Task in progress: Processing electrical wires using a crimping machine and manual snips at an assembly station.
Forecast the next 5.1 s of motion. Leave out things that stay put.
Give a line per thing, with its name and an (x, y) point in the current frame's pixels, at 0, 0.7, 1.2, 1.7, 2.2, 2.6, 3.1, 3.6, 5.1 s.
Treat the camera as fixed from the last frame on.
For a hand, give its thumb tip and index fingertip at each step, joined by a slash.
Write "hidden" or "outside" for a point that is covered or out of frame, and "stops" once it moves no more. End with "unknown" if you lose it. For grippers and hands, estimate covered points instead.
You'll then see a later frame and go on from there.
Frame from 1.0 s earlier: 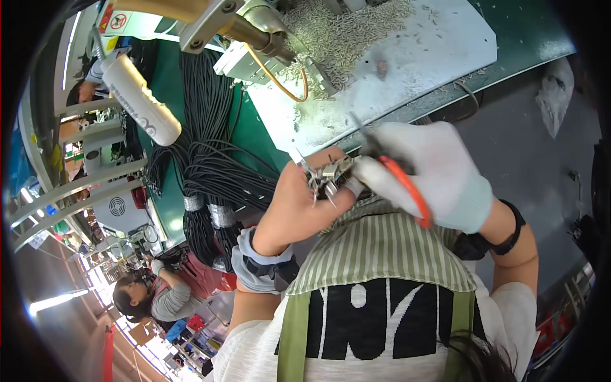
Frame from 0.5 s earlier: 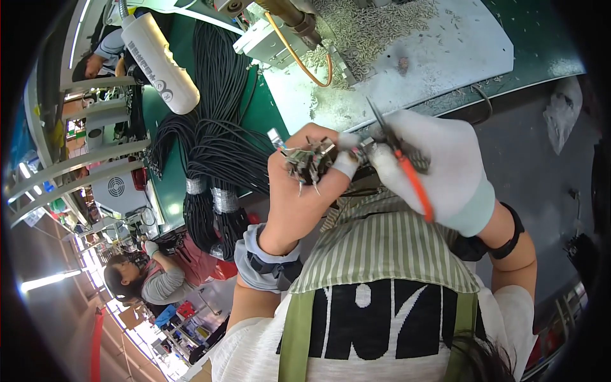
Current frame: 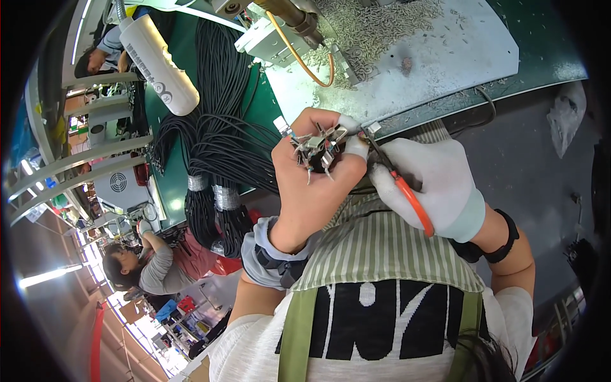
red-handled scissors: (398, 180) (428, 133) (381, 69) (383, 83) (379, 76) (422, 125) (453, 216) (451, 212) (432, 200)
bunch of black cables with metal connectors: (318, 150) (303, 147) (320, 138) (321, 149) (319, 144) (296, 143) (324, 180) (332, 189) (295, 160)
single black cable with metal connector: (368, 131) (334, 100) (350, 86) (353, 98) (350, 92) (367, 124) (385, 183) (394, 190) (384, 164)
left hand: (359, 140)/(345, 130) (327, 116)/(322, 114) (332, 86)/(334, 84) (336, 98)/(335, 98) (327, 96)/(333, 92) (310, 115)/(319, 111) (360, 184)/(364, 168) (360, 195)/(368, 180) (342, 157)/(349, 151)
right hand: (381, 174)/(381, 163) (410, 118)/(419, 116) (351, 68)/(377, 94) (369, 107)/(366, 94) (361, 87)/(366, 88) (394, 119)/(409, 138) (433, 226)/(446, 232) (429, 235)/(451, 236) (423, 179)/(423, 167)

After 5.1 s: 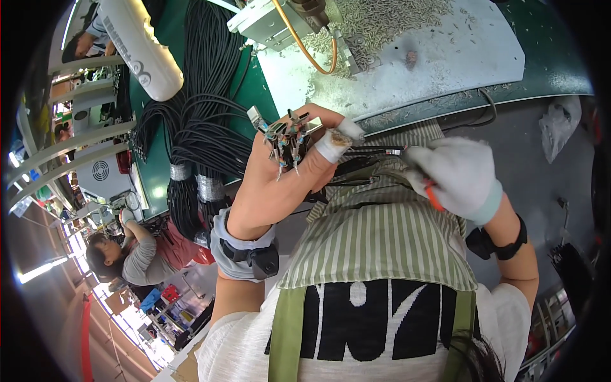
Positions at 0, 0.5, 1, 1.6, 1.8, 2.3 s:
red-handled scissors: (430, 189) (426, 168) (424, 168) (398, 166) (389, 158) (403, 150)
bunch of black cables with metal connectors: (289, 141) (342, 164) (302, 146) (331, 161) (312, 130) (284, 127)
left hand: (341, 138)/(347, 133) (366, 162)/(368, 143) (346, 153)/(343, 133) (353, 150)/(354, 126) (343, 138)/(334, 112) (315, 122)/(310, 113)
right hand: (420, 168)/(420, 155) (411, 167)/(408, 156) (416, 125)/(415, 105) (376, 159)/(382, 148) (370, 139)/(378, 125) (377, 137)/(391, 145)

